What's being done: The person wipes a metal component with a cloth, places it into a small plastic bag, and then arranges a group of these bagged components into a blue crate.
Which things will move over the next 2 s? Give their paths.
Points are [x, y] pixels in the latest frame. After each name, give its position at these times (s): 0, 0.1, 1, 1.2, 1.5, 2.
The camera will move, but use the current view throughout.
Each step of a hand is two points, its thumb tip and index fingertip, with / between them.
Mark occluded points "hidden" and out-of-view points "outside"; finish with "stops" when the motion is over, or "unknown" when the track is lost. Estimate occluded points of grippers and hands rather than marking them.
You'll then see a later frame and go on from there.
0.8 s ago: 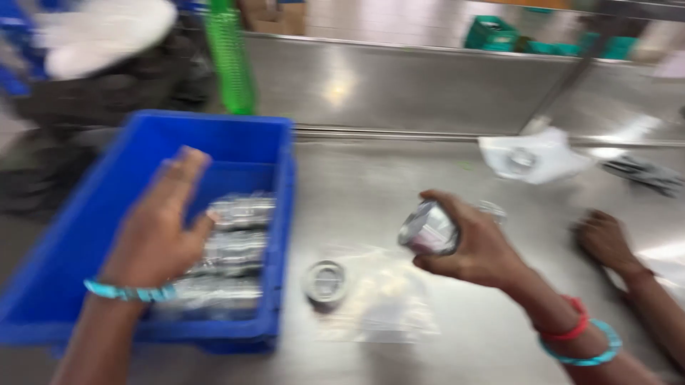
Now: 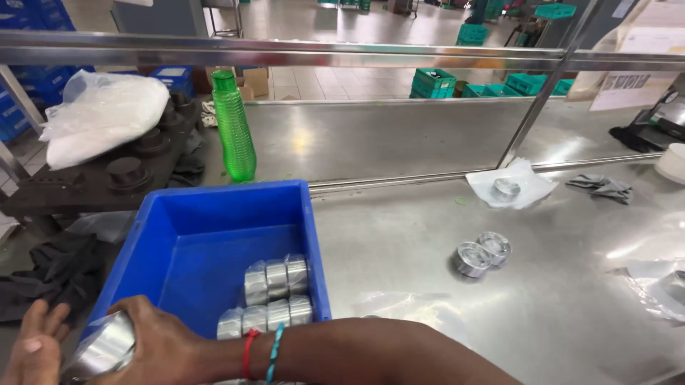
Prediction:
bagged metal component: [102, 348] [117, 350] outside outside hidden hidden
round shiny metal component: [472, 260] [472, 260] [472, 260] [472, 260] [472, 260] [441, 265]
left hand: [36, 338]/[35, 306] [67, 336]/[57, 309] [170, 339]/[169, 347] [142, 368]/[150, 354] [113, 347]/[111, 375] [217, 294]/[208, 261]
right hand: outside/[124, 312] outside/[135, 314] outside outside [330, 275]/[305, 261] [428, 292]/[421, 254]

